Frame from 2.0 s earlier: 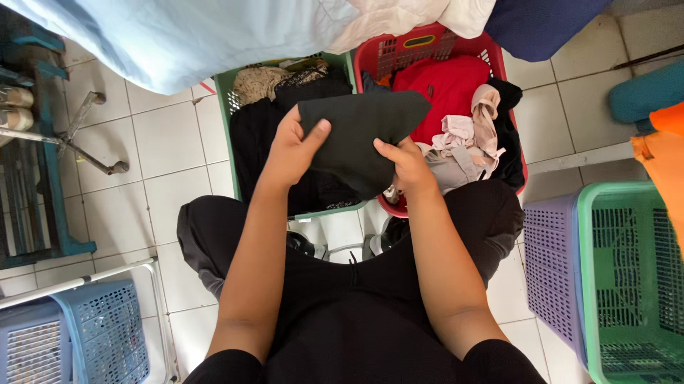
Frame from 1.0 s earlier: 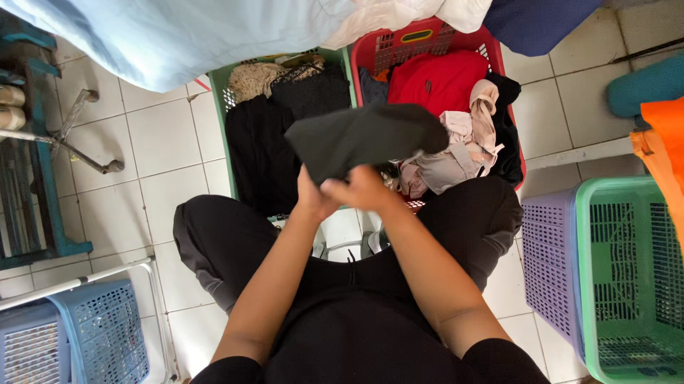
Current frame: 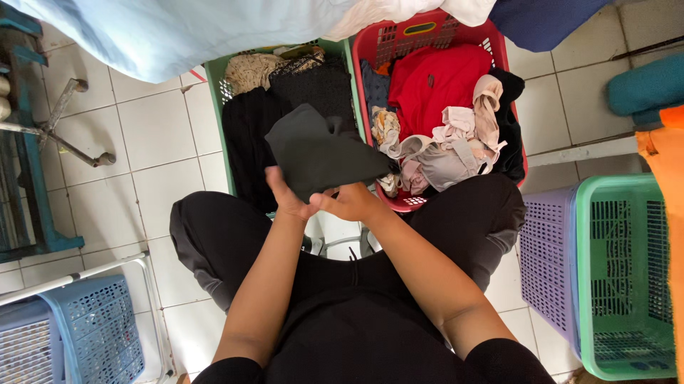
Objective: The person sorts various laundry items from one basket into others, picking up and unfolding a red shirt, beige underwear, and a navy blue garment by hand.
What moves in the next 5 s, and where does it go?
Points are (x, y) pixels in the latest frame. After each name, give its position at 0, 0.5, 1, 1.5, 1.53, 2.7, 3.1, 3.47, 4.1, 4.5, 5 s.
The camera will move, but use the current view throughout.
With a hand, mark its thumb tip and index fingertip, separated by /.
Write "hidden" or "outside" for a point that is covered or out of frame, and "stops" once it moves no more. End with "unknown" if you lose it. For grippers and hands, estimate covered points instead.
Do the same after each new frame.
dark gray garment: (318, 155) (306, 146) (318, 145) (343, 135) (342, 135) (344, 154) (348, 146) (308, 110) (289, 76) stops
left hand: (270, 162)/(309, 143) (266, 154)/(286, 145) (248, 178)/(283, 151) (261, 185)/(297, 148) (261, 185)/(297, 146) (314, 196)/(334, 169) (299, 166)/(312, 158) (246, 124)/(235, 98) (259, 138)/(241, 126) (272, 153)/(262, 131) (284, 160)/(275, 124)
right hand: (312, 197)/(308, 176) (358, 130)/(327, 136) (381, 110)/(368, 108) (425, 100)/(412, 91) (416, 102)/(404, 95) (388, 112)/(366, 114) (380, 124)/(376, 118) (341, 95)/(340, 87) (313, 101)/(333, 114) (303, 84)/(315, 63) (312, 154)/(322, 133)

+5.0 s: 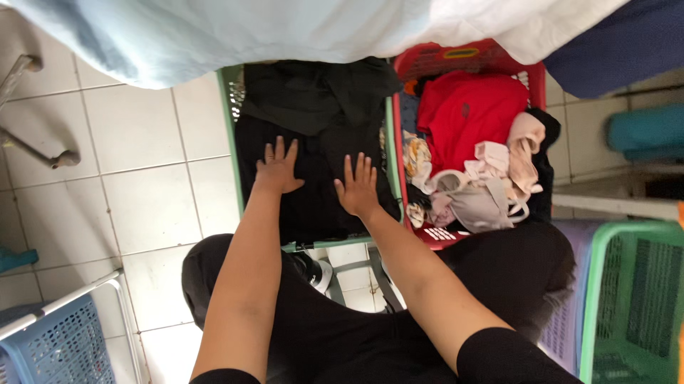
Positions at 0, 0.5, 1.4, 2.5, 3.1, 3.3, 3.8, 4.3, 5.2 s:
red shirt: (467, 113) (467, 113) (457, 108) (491, 149) (462, 178) (448, 190) (406, 174) (418, 170) (408, 172)
left hand: (303, 183)/(294, 142) (307, 173)/(293, 144) (408, 214)/(411, 189) (485, 149)/(481, 157) (438, 168)/(431, 196) (390, 174)/(398, 206) (385, 190)/(367, 203) (401, 183)/(379, 180) (390, 171)/(372, 171)
right hand: (336, 180)/(346, 156) (401, 187)/(400, 183) (421, 161)/(422, 157) (514, 137)/(523, 131) (522, 161)/(558, 151) (414, 218)/(431, 234) (411, 174)/(419, 173) (413, 178)/(428, 159) (415, 172)/(409, 171)

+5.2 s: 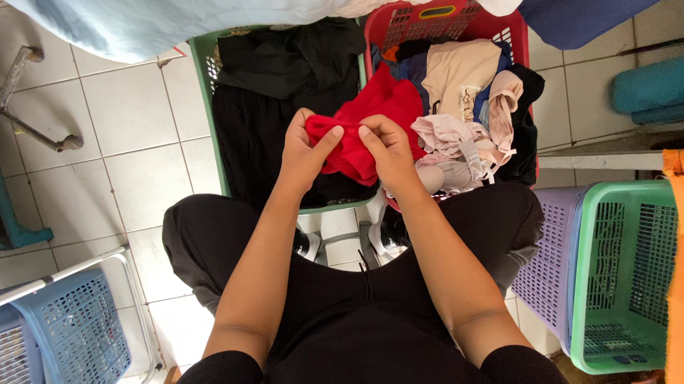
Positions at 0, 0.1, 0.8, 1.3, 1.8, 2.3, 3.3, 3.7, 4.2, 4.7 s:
red shirt: (360, 130) (360, 127) (361, 122) (357, 122) (356, 124) (358, 123) (356, 115) (369, 105) (367, 120) (344, 137)
left hand: (338, 128)/(322, 129) (339, 126)/(320, 125) (346, 131)/(324, 114) (345, 129)/(336, 104) (325, 120)/(327, 122) (325, 127)/(324, 128) (345, 133)/(327, 105) (346, 138)/(358, 118) (342, 145)/(333, 101) (368, 167)/(342, 106)
right hand: (363, 128)/(357, 127) (354, 127)/(349, 121) (372, 115)/(369, 120) (382, 113)/(375, 101) (372, 131)/(383, 91) (373, 131)/(382, 93) (359, 123)/(363, 119) (348, 137)/(358, 136) (356, 132)/(358, 127) (340, 160)/(331, 124)

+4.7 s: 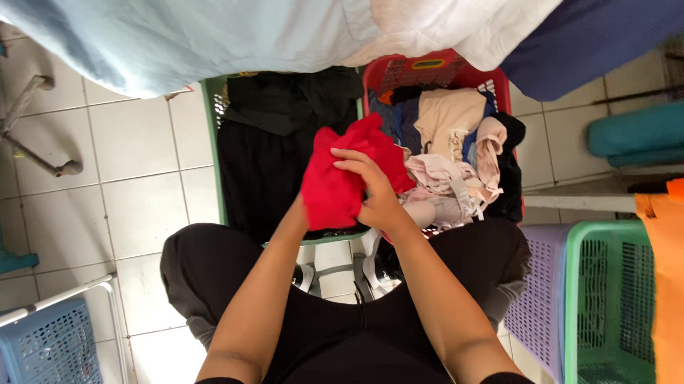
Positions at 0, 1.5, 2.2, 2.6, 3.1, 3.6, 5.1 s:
red shirt: (344, 174) (332, 189) (349, 158) (325, 180) (334, 168) (344, 163) (322, 179)
left hand: (366, 201)/(343, 145) (335, 185)/(330, 174) (282, 156)/(276, 152) (323, 163)/(318, 151) (315, 180)/(308, 141) (302, 159)/(307, 157) (269, 156)/(284, 170)
right hand: (340, 195)/(333, 163) (358, 176)/(349, 159) (464, 137)/(476, 129) (348, 196)/(358, 164) (398, 154)/(388, 148) (418, 146)/(439, 122) (406, 155)/(405, 180)

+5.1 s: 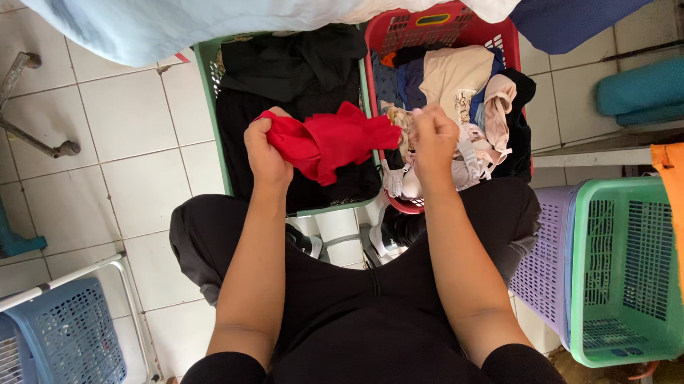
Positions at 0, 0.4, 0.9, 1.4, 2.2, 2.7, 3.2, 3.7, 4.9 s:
red shirt: (329, 141) (329, 143) (340, 138) (347, 136) (361, 172) (342, 130) stops
left hand: (273, 118)/(289, 133) (297, 119)/(300, 128) (283, 114)/(286, 127) (364, 184)/(375, 166) (342, 170)/(338, 140) (298, 124)/(279, 111) (295, 131)/(276, 127) (294, 127)/(284, 119) (287, 142)/(281, 153)
right hand: (414, 113)/(414, 139) (344, 157)/(340, 143) (402, 114)/(410, 112) (363, 134)/(367, 126) (372, 171)/(368, 147) (427, 93)/(416, 92) (420, 91)/(409, 77) (425, 87)/(423, 79) (431, 91)/(419, 88)

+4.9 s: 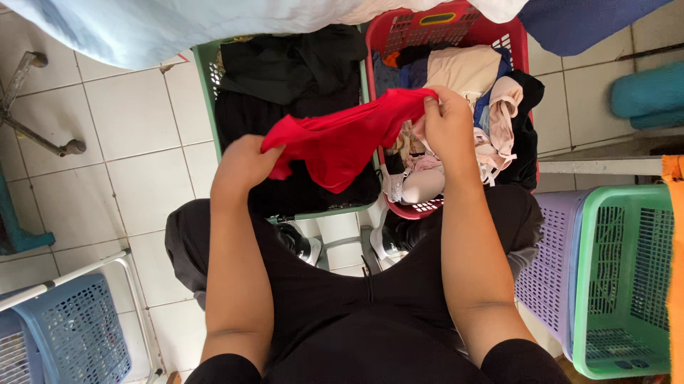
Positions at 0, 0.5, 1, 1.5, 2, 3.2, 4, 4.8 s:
red shirt: (342, 137) (341, 105) (329, 121) (343, 129) (317, 142) (286, 129) (335, 130) (351, 125)
left hand: (281, 148)/(275, 158) (248, 117)/(242, 98) (260, 118)/(269, 106) (278, 134)/(301, 112) (293, 155)/(293, 122) (232, 115)/(245, 97) (316, 125)/(322, 160) (285, 136)/(253, 91)
right hand: (429, 98)/(416, 94) (461, 90)/(447, 85) (410, 96)/(397, 107) (408, 96)/(400, 83) (384, 108)/(354, 136) (322, 169)/(324, 149) (360, 126)/(361, 103) (430, 123)/(426, 87)

